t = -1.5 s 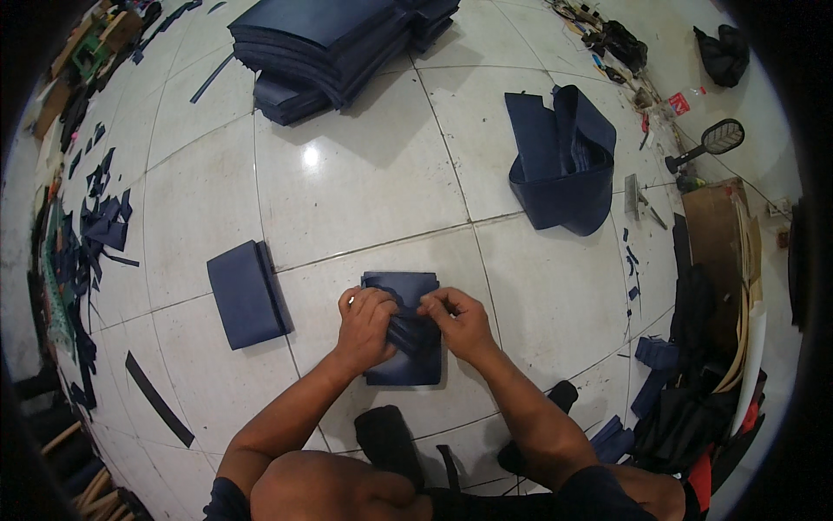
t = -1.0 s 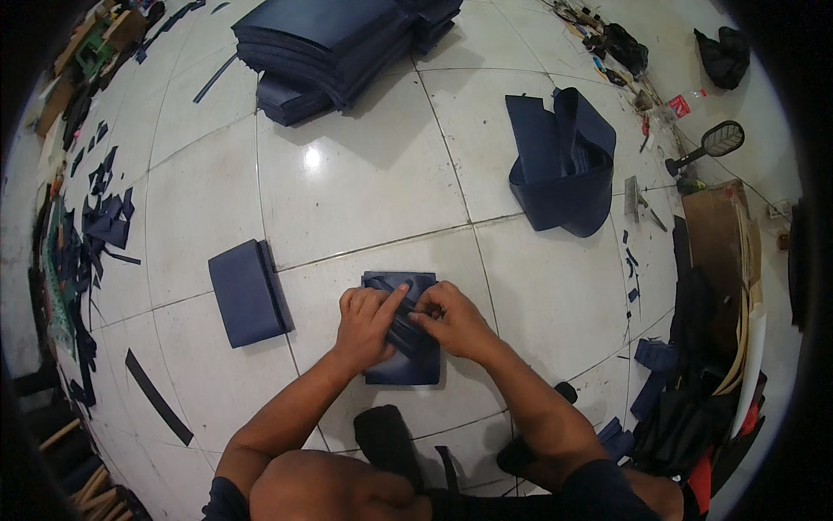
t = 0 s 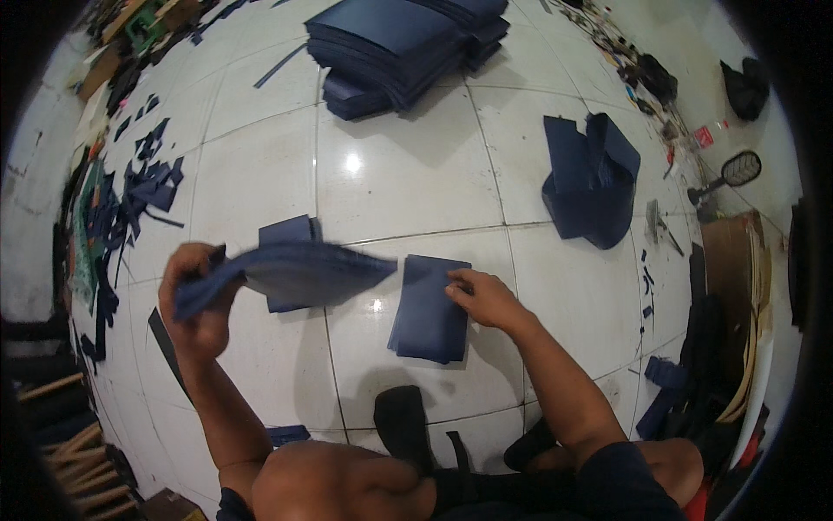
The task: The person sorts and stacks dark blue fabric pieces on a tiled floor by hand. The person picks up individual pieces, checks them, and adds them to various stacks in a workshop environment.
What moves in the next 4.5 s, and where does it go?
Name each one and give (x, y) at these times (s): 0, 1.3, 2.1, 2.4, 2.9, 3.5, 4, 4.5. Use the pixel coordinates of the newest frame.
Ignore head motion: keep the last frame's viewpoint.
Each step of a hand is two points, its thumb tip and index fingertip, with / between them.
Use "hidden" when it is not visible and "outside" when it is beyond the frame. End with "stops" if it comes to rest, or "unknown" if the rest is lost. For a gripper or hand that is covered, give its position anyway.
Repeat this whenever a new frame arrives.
stack of wide dark blue fabric rectangles: (289, 241) (289, 241) (289, 241) (285, 270) (285, 266) (296, 268) (282, 254) (284, 267)
thin bundle of wide dark blue fabric rectangles: (286, 274) (266, 255) (298, 263) (300, 264) (298, 264) (303, 269) hidden hidden
left hand: (240, 277)/(217, 266) (252, 256)/(249, 240) (293, 260)/(285, 261) (294, 264)/(283, 264) (292, 262)/(284, 267) (289, 257)/(282, 268) (301, 272)/(280, 258) (313, 287)/(287, 250)
right hand: (449, 286)/(453, 273) (359, 288)/(373, 258) (305, 234)/(326, 228) (299, 239)/(323, 231) (294, 236)/(308, 216) (318, 254)/(326, 256) (339, 248)/(348, 208) (329, 273)/(311, 217)

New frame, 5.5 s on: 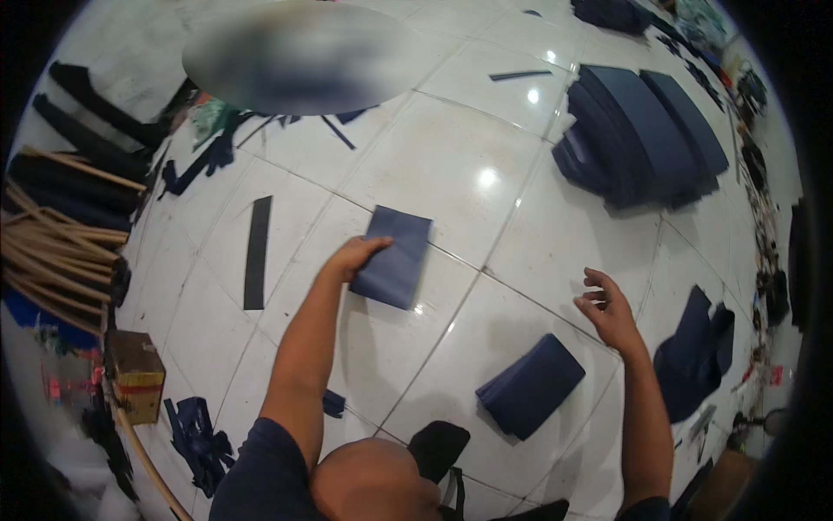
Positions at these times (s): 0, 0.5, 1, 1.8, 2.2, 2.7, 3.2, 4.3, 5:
stack of wide dark blue fabric rectangles: (392, 257) (386, 257) (390, 259) (390, 259) (390, 259) (390, 259) (390, 259) (390, 259) (390, 277)
stack of wide dark blue fabric rectangles: (531, 386) (531, 386) (547, 374) (529, 395) (556, 377) (565, 383) (555, 377) (564, 300) (688, 43)
left hand: (393, 239)/(389, 251) (383, 223)/(344, 210) (561, 384)/(529, 356) (529, 380)/(531, 380) (500, 356)/(494, 333) (503, 359)/(500, 341) (531, 361)/(538, 356) (424, 292)/(422, 289) (385, 283)/(365, 272)
right hand: (578, 306)/(588, 273) (595, 375)/(596, 375) (578, 380)/(564, 386) (548, 389)/(541, 389) (548, 394)/(573, 366) (543, 394)/(563, 369) (557, 373)/(571, 353) (590, 309)/(591, 298) (718, 47)/(709, 55)

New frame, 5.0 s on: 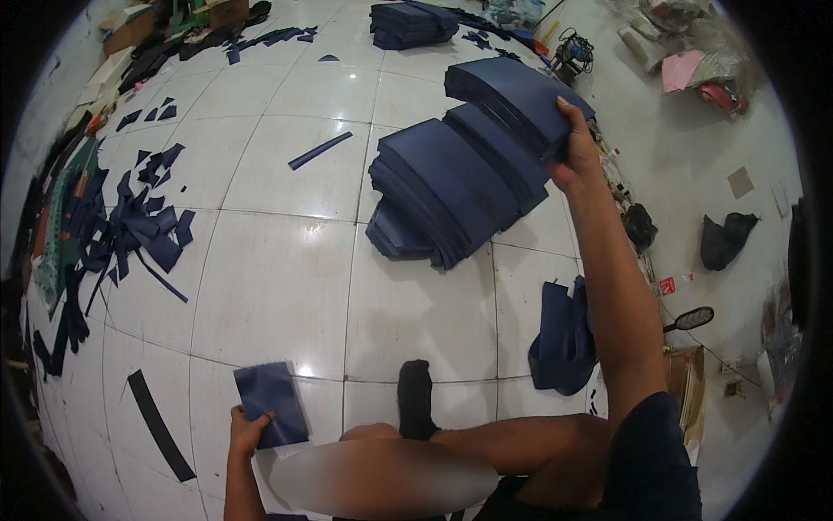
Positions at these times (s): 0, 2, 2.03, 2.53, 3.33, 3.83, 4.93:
stack of wide dark blue fabric rectangles: (271, 405) (298, 6) (305, 9) outside (403, 24) stops
stack of wide dark blue fabric rectangles: (514, 102) (454, 180) stops
left hand: (271, 416)/(248, 408) outside/(297, 9) outside/(297, 11) (318, 1)/(308, 5) outside outside outside
right hand: (555, 98)/(539, 100) (305, 4)/(319, 14) (310, 7)/(324, 17) outside (413, 23)/(426, 31) (336, 10)/(342, 25) (184, 51)/(175, 76)

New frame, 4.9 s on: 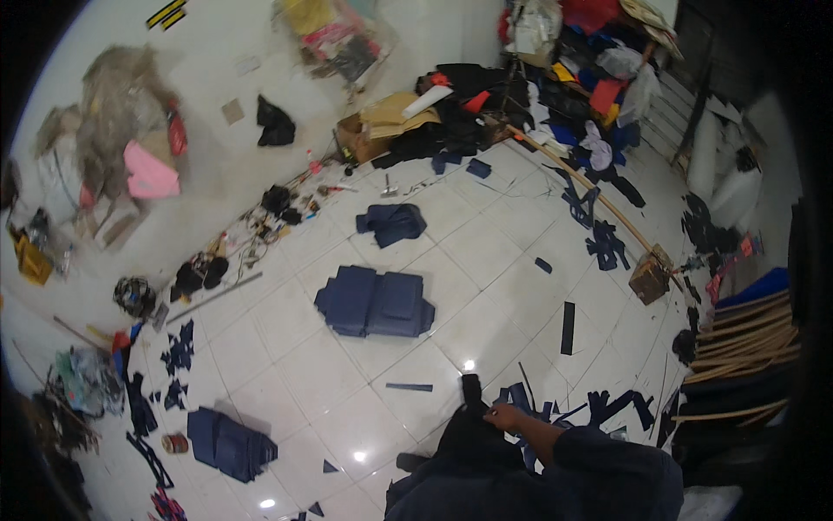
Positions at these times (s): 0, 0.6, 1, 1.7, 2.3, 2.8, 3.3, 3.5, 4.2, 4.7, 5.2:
stack of narrow dark blue fabric pieces: (479, 168) (479, 168) (479, 168) (479, 168) (479, 168) (479, 168) (478, 170) (477, 170) (470, 190) stops
chalk-marked bundle of narrow dark blue fabric pieces: hidden hidden hidden hidden hidden (479, 172) (481, 171) (480, 173) (465, 207) stops
left hand: outside/(351, 517) (430, 343)/(421, 343) (426, 310)/(417, 314) (491, 183)/(483, 188) (557, 195)/(559, 201) (481, 170)/(473, 182) (480, 170)/(473, 181) (479, 171)/(473, 183) (462, 209)/(459, 202) (470, 208)/(464, 206) (473, 209)/(465, 215)
right hand: (483, 418)/(488, 415) (580, 372)/(580, 378) (560, 377)/(555, 371) (530, 174)/(528, 176) (559, 148)/(562, 157) (480, 160)/(481, 170) (478, 164)/(477, 173) (476, 164)/(476, 174) (474, 187)/(467, 189) (473, 190)/(466, 187) (471, 200)/(468, 204)

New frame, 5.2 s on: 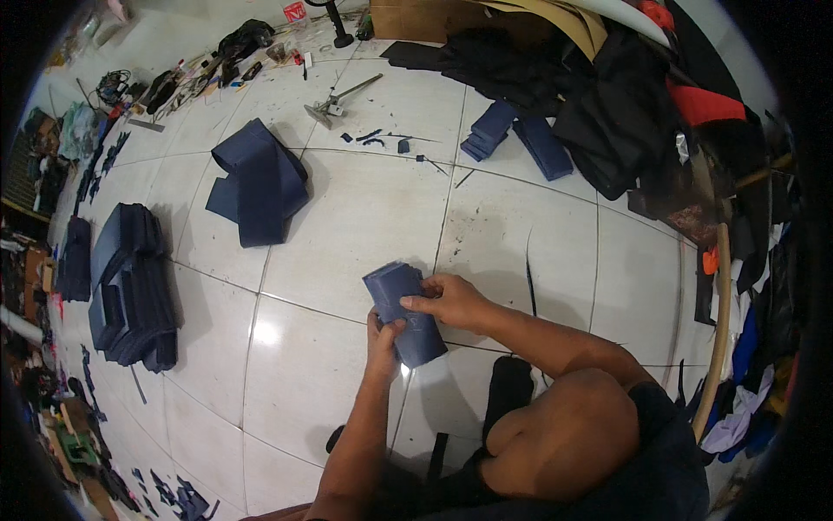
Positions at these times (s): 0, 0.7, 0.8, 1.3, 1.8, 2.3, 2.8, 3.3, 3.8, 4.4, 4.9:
stack of narrow dark blue fabric pieces: (409, 314) (410, 315) (409, 316) (403, 319) (403, 319) (391, 307) (392, 300) (393, 296) (388, 300) (394, 301) (396, 297)
chalk-marked bundle of narrow dark blue fabric pieces: (402, 315) (403, 321) (403, 321) (372, 315) (306, 336) stops
left hand: (400, 322)/(394, 303) (399, 329)/(394, 316) (394, 328)/(384, 314) (370, 324)/(360, 307) (308, 340)/(287, 336) (414, 321)/(410, 320) (413, 318)/(406, 318) (402, 309)/(409, 319) (395, 301)/(408, 322) (391, 314)/(407, 318) (394, 309)/(406, 318)
right hand: (405, 304)/(422, 292) (407, 314)/(427, 296) (406, 316)/(427, 295) (373, 304)/(391, 289) (428, 297)/(434, 277) (426, 310)/(425, 280) (427, 310)/(424, 282) (426, 324)/(419, 308) (420, 338)/(414, 328) (425, 320)/(419, 313) (417, 333)/(410, 324)

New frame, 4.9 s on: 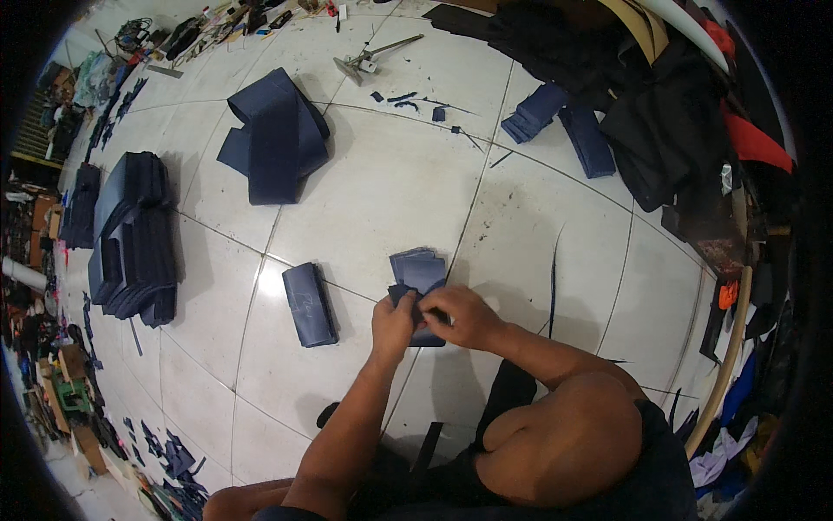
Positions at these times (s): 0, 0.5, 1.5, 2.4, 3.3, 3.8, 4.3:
stack of narrow dark blue fabric pieces: (419, 294) (422, 294) (426, 294) (425, 296) (435, 297) (407, 308) (403, 313)
right hand: (430, 319)/(425, 308) (428, 314)/(425, 303) (426, 305)/(430, 284) (426, 317)/(422, 303) (424, 293)/(428, 278) (423, 312)/(429, 303) (430, 315)/(422, 301)

